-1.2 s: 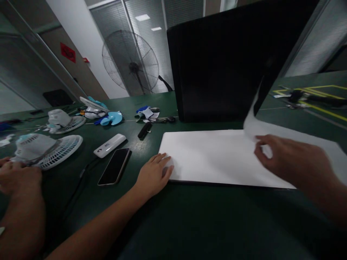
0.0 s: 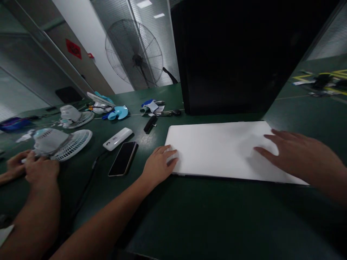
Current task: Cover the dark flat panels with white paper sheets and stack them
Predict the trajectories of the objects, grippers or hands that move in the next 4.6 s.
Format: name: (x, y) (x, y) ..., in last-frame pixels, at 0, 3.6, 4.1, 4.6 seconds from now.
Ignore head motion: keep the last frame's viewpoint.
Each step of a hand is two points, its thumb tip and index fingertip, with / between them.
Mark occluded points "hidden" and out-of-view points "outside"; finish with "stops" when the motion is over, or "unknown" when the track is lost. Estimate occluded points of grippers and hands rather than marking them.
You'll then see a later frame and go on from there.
dark flat panel: hidden (303, 168) (314, 164) (208, 151)
white paper sheet: hidden hidden outside (288, 142)
white paper sheet: (225, 149) outside stops
left hand: (175, 158)/(176, 152) (276, 171)/(294, 173) (248, 172)/(265, 170) (180, 179)/(194, 169)

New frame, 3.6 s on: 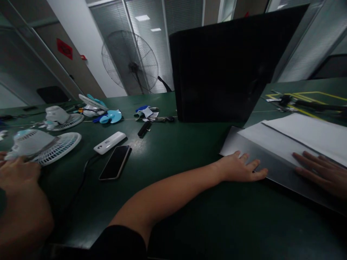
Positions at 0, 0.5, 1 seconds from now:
dark flat panel: (271, 168) (277, 164) (198, 154)
white paper sheet: hidden (294, 127) (259, 146)
left hand: (252, 171)/(265, 172) (231, 172)/(244, 170) (173, 180)/(186, 171)

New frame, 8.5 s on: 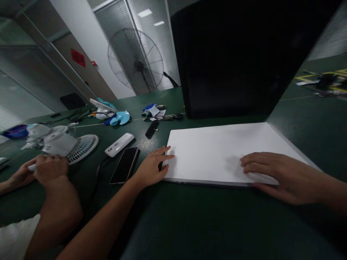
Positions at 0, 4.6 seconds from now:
white paper sheet: (228, 153) outside
left hand: (167, 166)/(175, 157) (194, 196)/(197, 178)

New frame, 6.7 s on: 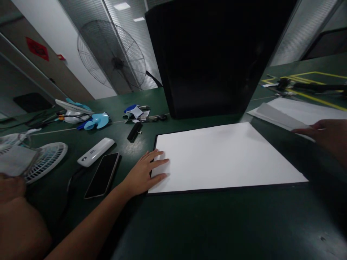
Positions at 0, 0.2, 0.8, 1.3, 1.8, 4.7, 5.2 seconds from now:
translucent white sheet: hidden (258, 125) (228, 160) (216, 159) (216, 159) hidden hidden
white paper sheet: (314, 113) (314, 113) (314, 113) (314, 113) (306, 119) (216, 158) (214, 160)
left hand: (165, 175)/(169, 161) (165, 176)/(168, 161) (166, 176)/(167, 154) (163, 169)/(166, 156) (163, 169)/(165, 156) (159, 161)/(161, 155) (163, 165)/(161, 153)

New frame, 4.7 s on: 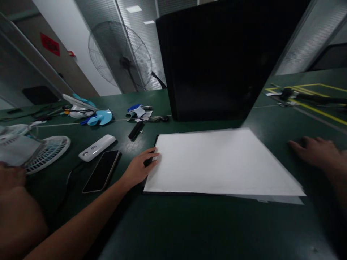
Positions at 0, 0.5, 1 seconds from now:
left hand: (159, 160)/(160, 155) (162, 165)/(160, 153) (161, 168)/(162, 154)
right hand: (291, 139)/(305, 140) (255, 152)/(270, 160) (270, 199)/(254, 173)

